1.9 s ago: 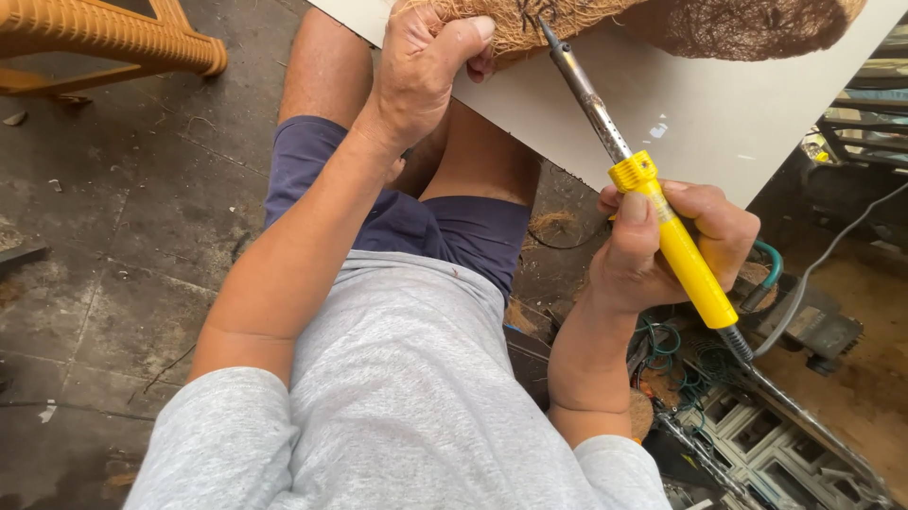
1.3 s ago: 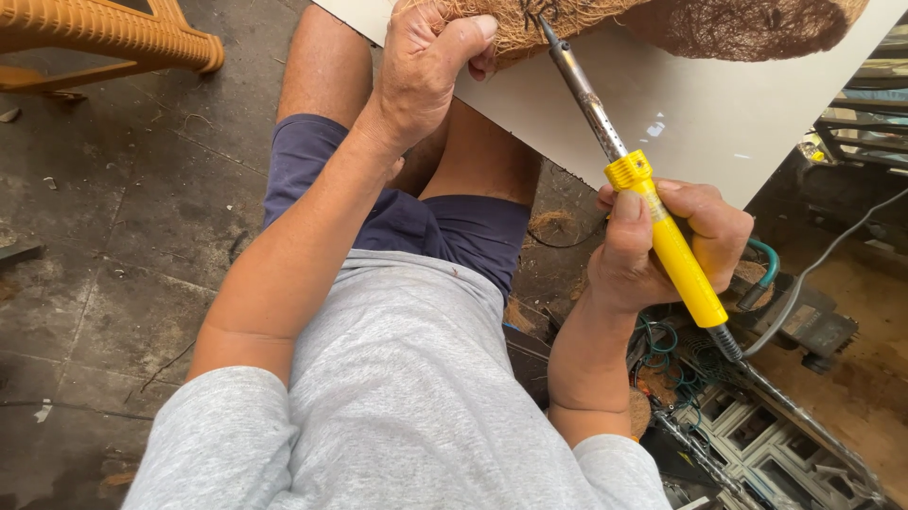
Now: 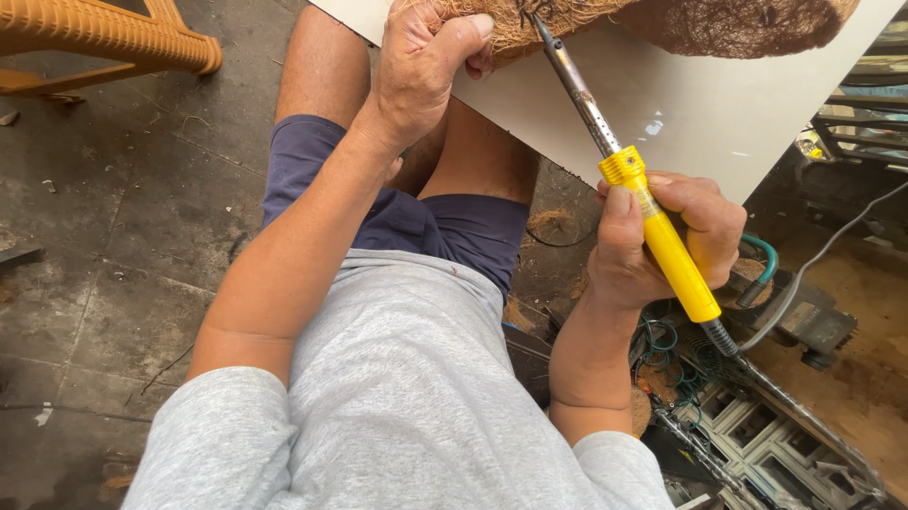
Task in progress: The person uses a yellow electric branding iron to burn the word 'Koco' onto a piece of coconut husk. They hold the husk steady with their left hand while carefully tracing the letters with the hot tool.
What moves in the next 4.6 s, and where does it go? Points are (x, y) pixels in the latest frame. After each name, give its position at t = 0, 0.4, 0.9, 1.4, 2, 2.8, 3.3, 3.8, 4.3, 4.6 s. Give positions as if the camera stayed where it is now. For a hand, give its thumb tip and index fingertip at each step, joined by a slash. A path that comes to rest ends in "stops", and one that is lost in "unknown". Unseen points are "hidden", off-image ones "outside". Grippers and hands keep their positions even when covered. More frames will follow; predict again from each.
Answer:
yellow electric branding iron: (626, 171) (623, 172) (701, 193) (808, 261) outside (672, 209) (655, 195) (646, 193) (633, 194) (631, 193)
hollow brown coconut husk piece: (661, 17) (659, 19) (668, 6) (684, 14) (731, 122) (644, 92) stops
left hand: (482, 26)/(482, 72) (481, 28)/(481, 70) (493, 12)/(502, 49) (507, 13)/(465, 46) (696, 47)/(714, 43) (498, 27)/(448, 28) (503, 23)/(450, 32) stops
right hand: (627, 183)/(663, 194) (628, 185)/(660, 195) (712, 214)/(746, 215) (821, 287)/(852, 285) outside (678, 219)/(713, 223) (663, 206)/(695, 211) (650, 199)/(687, 205) (630, 202)/(672, 213) (629, 203)/(669, 213)

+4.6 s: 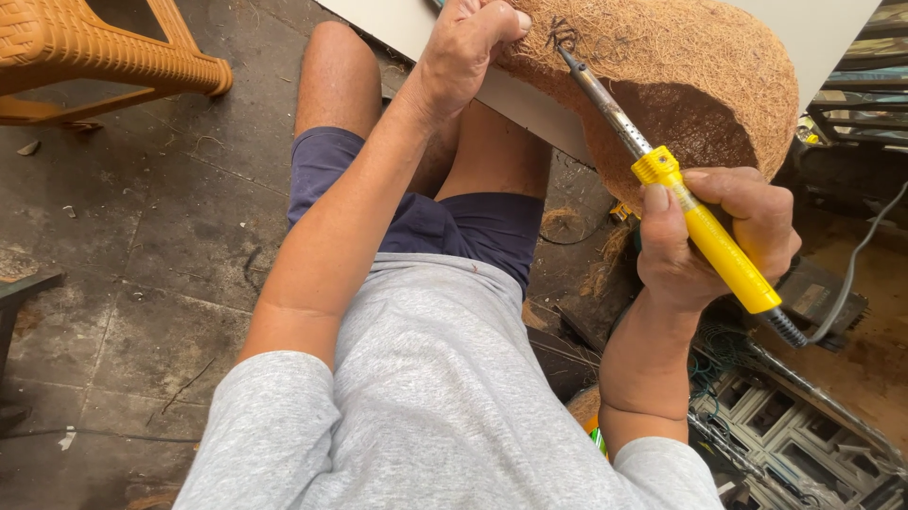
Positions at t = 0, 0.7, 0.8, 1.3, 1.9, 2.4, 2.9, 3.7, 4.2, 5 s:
yellow electric branding iron: (661, 173) (654, 176) (654, 177) (653, 175) (653, 176) (660, 178) (720, 202) (718, 228) (703, 217) (671, 181)
hollow brown coconut husk piece: (663, 75) (661, 75) (661, 76) (660, 74) (660, 75) (662, 74) (670, 70) (666, 80) (678, 48) (679, 43)
left hand: (526, 24)/(473, 33) (522, 25)/(469, 32) (522, 23)/(472, 34) (520, 23)/(475, 34) (520, 23)/(474, 38) (520, 23)/(475, 38) (527, 28)/(546, 22) (521, 67)/(484, 95) (532, 63)/(502, 99) (531, 50)/(530, 69)
right hand: (661, 182)/(699, 190) (653, 185)/(690, 193) (655, 185)/(690, 195) (654, 184)/(691, 194) (654, 183)/(689, 191) (658, 184)/(696, 194) (733, 219)/(772, 225) (733, 244)/(766, 252) (715, 231)/(749, 236) (680, 194)/(711, 205)

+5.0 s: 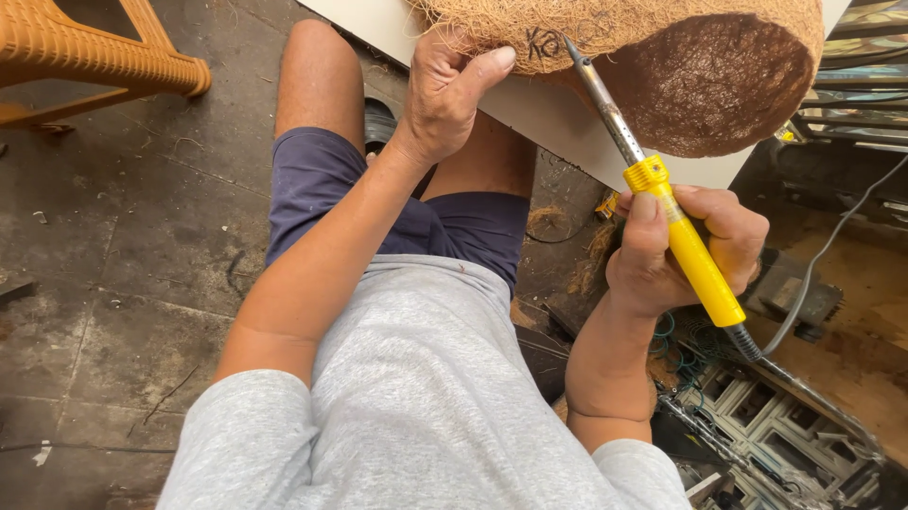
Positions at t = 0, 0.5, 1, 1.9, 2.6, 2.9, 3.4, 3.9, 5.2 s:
yellow electric branding iron: (650, 180) (649, 177) (646, 175) (645, 177) (671, 181) (670, 186) (651, 187) (642, 182) (633, 181)
left hand: (510, 49)/(510, 68) (508, 51)/(519, 59) (511, 49)/(516, 64) (509, 51)/(499, 72) (507, 50)/(514, 63) (509, 50)/(496, 79) (508, 46)/(513, 66) (507, 49)/(501, 75) (508, 50)/(492, 77)
right hand: (659, 192)/(689, 203) (655, 195)/(687, 200) (652, 191)/(682, 194) (650, 191)/(681, 199) (683, 201)/(708, 195) (679, 209)/(706, 197) (663, 203)/(694, 216) (647, 195)/(682, 210) (637, 195)/(670, 211)

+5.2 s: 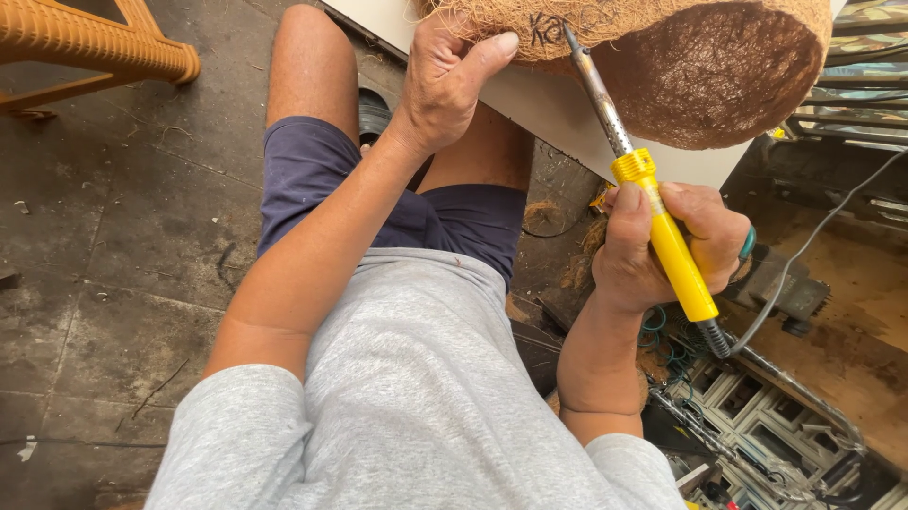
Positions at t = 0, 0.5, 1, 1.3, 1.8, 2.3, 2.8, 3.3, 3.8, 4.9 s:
yellow electric branding iron: (636, 173) (635, 173) (635, 172) (635, 172) (634, 173) (635, 174) (635, 175) (637, 175) (645, 181) (716, 125)
left hand: (510, 37)/(493, 65) (509, 34)/(502, 61) (510, 33)/(495, 64) (510, 34)/(486, 65) (508, 36)/(484, 68) (509, 34)/(500, 61) (509, 35)/(492, 63) (510, 35)/(488, 63) (511, 36)/(461, 67) (499, 3)/(499, 2)
right hand: (639, 188)/(672, 204) (639, 188)/(672, 204) (640, 187)/(673, 203) (639, 186)/(674, 203) (638, 188)/(671, 203) (637, 189)/(670, 204) (639, 190)/(671, 205) (640, 190)/(671, 204) (651, 196)/(683, 210) (725, 137)/(775, 131)

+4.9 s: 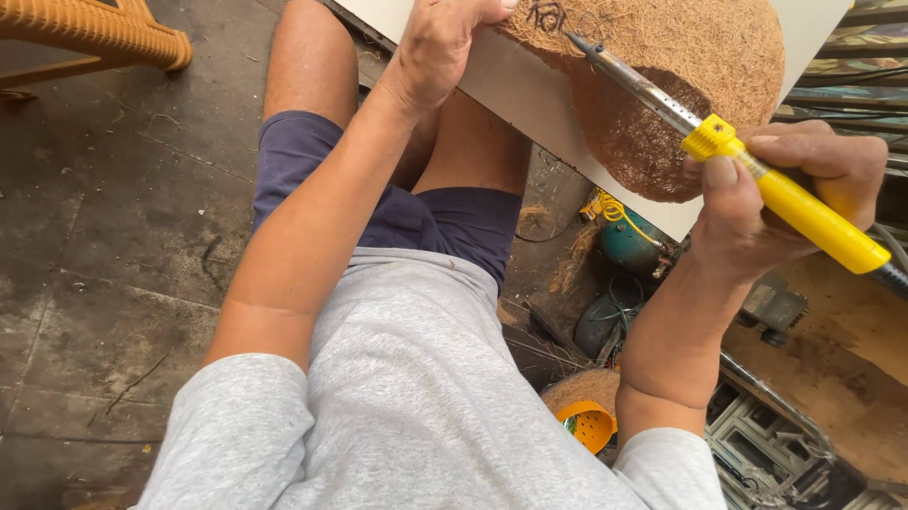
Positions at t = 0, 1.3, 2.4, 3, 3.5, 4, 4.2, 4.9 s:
yellow electric branding iron: (718, 144) (706, 139) (711, 136) (726, 119) (730, 116) (734, 115) (736, 114) (750, 97)
left hand: (505, 10)/(506, 10) (506, 12)/(508, 14) (503, 15)/(507, 12) (507, 17)/(509, 19) (507, 20)/(509, 18) (510, 18)/(510, 16) (513, 18)/(510, 20) (508, 16)/(496, 33)
right hand: (727, 157)/(774, 153) (712, 146)/(753, 147) (713, 141)/(759, 138) (727, 123)/(780, 108) (732, 112)/(782, 108) (738, 113)/(786, 106) (742, 114)/(791, 104) (767, 104)/(800, 92)

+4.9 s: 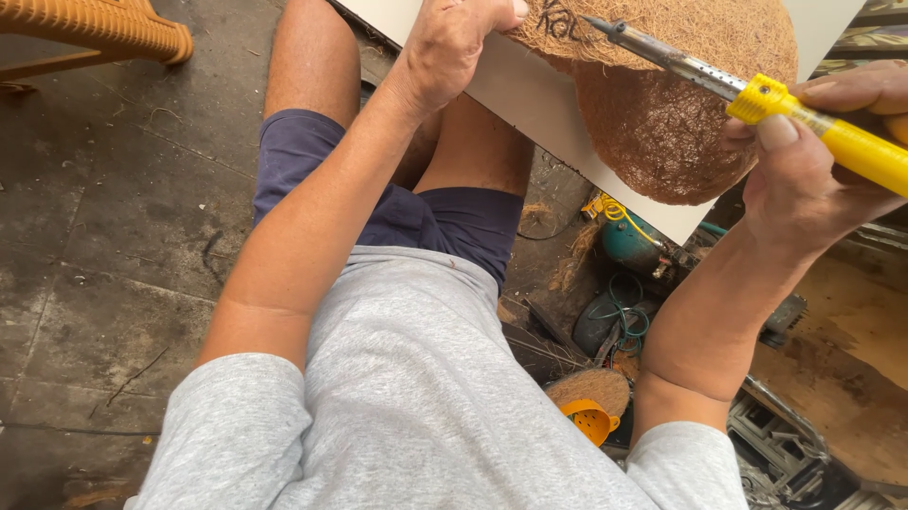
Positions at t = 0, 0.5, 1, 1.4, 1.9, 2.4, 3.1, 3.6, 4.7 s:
yellow electric branding iron: (765, 103) (750, 209) (639, 202) (637, 197) (619, 199) (613, 200) (616, 204) (840, 82) (782, 29)
left hand: (518, 15)/(505, 33) (539, 42)/(494, 75) (521, 59)/(459, 90) (525, 60)/(462, 89) (526, 58)/(465, 92) (526, 60)/(462, 91) stops
right hand: (782, 111)/(816, 99) (760, 223)/(791, 232) (649, 215)/(675, 233) (646, 210)/(674, 227) (617, 216)/(648, 234) (608, 218)/(641, 235) (614, 219)/(646, 235) (862, 104)/(852, 78) (800, 55)/(785, 59)

